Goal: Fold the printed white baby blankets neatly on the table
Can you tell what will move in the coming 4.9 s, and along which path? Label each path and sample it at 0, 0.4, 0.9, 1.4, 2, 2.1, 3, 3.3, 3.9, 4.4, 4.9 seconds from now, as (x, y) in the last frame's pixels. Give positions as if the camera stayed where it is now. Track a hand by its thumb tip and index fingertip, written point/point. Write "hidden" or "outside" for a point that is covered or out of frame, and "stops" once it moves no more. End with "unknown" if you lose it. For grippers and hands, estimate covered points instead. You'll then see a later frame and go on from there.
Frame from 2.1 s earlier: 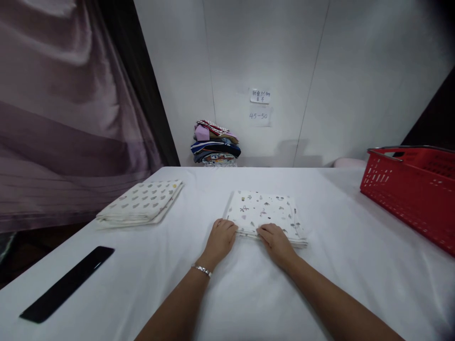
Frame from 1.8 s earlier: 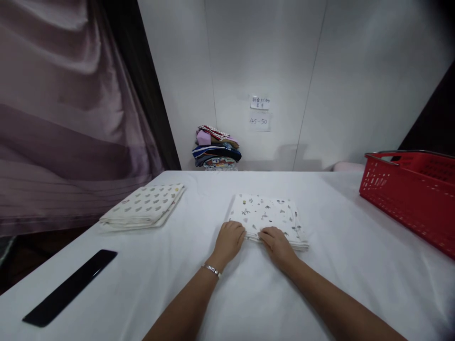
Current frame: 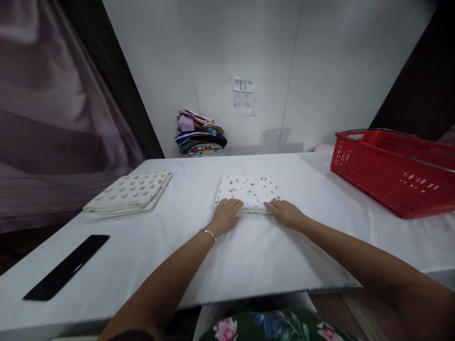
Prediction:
white baby blanket with small mixed prints: (248, 193) (246, 193) (246, 190) (243, 188) (247, 184) (248, 181) (253, 208) stops
left hand: (237, 216)/(244, 204) (249, 215)/(255, 202) (250, 204)/(255, 194) (245, 202)/(251, 194) (215, 193)/(221, 185) (214, 187)/(219, 179) unknown
right hand: (277, 211)/(264, 204) (276, 205)/(265, 198) (276, 202)/(263, 194) (267, 203)/(261, 190) (280, 186)/(271, 179) (288, 180)/(276, 172) (275, 185)/(268, 182) (272, 184)/(267, 179) (274, 183)/(278, 187) stops

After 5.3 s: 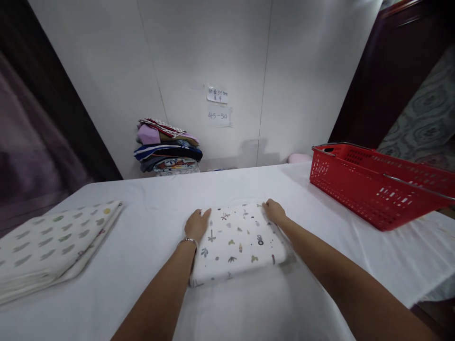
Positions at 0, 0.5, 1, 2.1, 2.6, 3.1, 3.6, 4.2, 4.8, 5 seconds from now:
left hand: (210, 209)/(203, 212) (210, 210)/(203, 212) (222, 214)/(213, 207) (220, 242)/(212, 230) (206, 286)/(196, 286) (201, 280)/(194, 293) (227, 253)/(217, 238) (225, 253)/(216, 237) stops
right hand: (265, 203)/(265, 204) (244, 217)/(252, 204) (245, 217)/(255, 204) (258, 234)/(260, 222) (273, 272)/(265, 249) (278, 265)/(267, 250) (267, 258)/(262, 232) (265, 207)/(267, 209) stops

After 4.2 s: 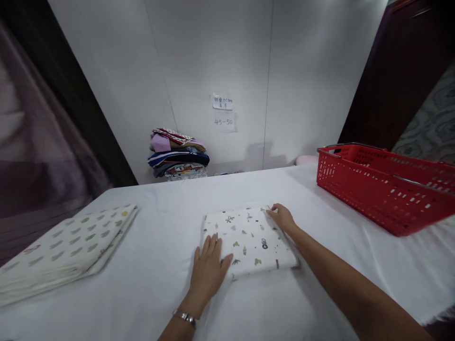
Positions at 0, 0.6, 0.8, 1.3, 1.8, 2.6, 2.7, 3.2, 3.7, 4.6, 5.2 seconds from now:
left hand: (229, 255)/(221, 240) (227, 256)/(220, 240) (227, 257)/(220, 241) (227, 258)/(221, 241) (228, 239)/(222, 226) (231, 223)/(223, 212) (232, 222)/(224, 211) (247, 227)/(247, 212) (238, 222)/(231, 210) (226, 219)/(226, 215) (228, 221)/(235, 215)
right hand: (269, 210)/(271, 212) (267, 209)/(269, 210) (267, 209)/(268, 211) (267, 208)/(268, 209) (267, 209)/(268, 211) (268, 207)/(268, 210) (268, 208)/(268, 210) (245, 227)/(246, 210) (251, 221)/(256, 208) (261, 217)/(256, 211) (262, 212)/(257, 208)

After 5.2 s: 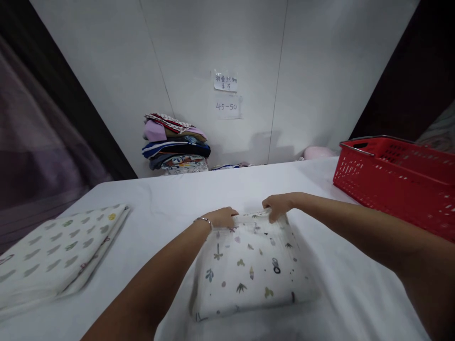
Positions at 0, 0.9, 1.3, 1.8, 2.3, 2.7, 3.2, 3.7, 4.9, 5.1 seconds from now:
white baby blanket with small mixed prints: (250, 265) (239, 200) (241, 230) (244, 233) (241, 231) (241, 231) (243, 231) (244, 231) (243, 233) (242, 235)
left hand: (232, 229)/(239, 219) (216, 229)/(222, 224) (221, 263)/(230, 254) (231, 268)/(233, 257) (246, 253)/(247, 256) (245, 251)/(248, 256) (243, 250)/(243, 257) (248, 254)/(248, 258) (219, 263)/(217, 270) (212, 254)/(212, 262)
right hand: (273, 222)/(267, 214) (281, 206)/(274, 205) (286, 242)/(276, 242) (291, 252)/(277, 243) (272, 242)/(271, 247) (277, 245)/(276, 251) (278, 249)/(274, 250) (279, 242)/(279, 248) (283, 251)/(279, 254) (282, 251)/(279, 255)

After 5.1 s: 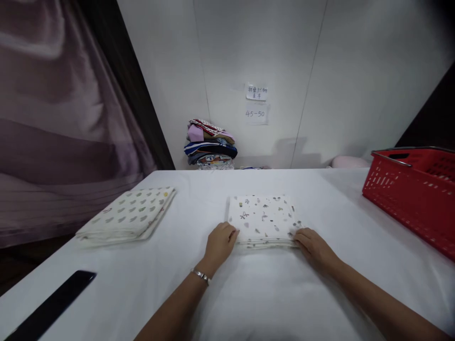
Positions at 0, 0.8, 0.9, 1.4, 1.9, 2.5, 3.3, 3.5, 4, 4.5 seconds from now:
white baby blanket with small mixed prints: (263, 220) (263, 219) (263, 219) (263, 219) (263, 219) (263, 219) (265, 221) (267, 222) (268, 230) (273, 231)
left hand: (238, 230)/(236, 236) (252, 234)/(252, 222) (252, 235)/(252, 223) (254, 207)/(248, 198) (253, 209)/(247, 200) (261, 232)/(256, 218) (234, 231)/(229, 221) (237, 232)/(227, 222) (241, 240)/(234, 228) (256, 252)/(259, 249)
right hand: (298, 241)/(294, 244) (263, 212)/(267, 200) (269, 212)/(276, 202) (270, 213)/(276, 203) (271, 204)/(278, 195) (275, 223)/(280, 211) (296, 227)/(301, 214) (296, 228)/(303, 212) (306, 231)/(301, 219) (294, 248)/(285, 240)

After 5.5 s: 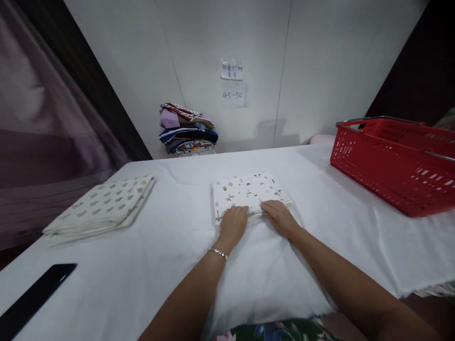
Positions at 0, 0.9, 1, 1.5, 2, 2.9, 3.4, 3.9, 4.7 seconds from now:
left hand: (246, 215)/(249, 209) (246, 218)/(250, 216) (245, 219)/(249, 216) (216, 223)/(215, 221) (217, 222)/(218, 233) stops
right hand: (265, 212)/(258, 206) (260, 217)/(252, 210) (258, 219)/(248, 213) (260, 219)/(251, 214) (258, 218)/(249, 213) (290, 193)/(290, 199) (286, 195)/(288, 197) (287, 200)/(294, 204) (289, 201)/(294, 203)

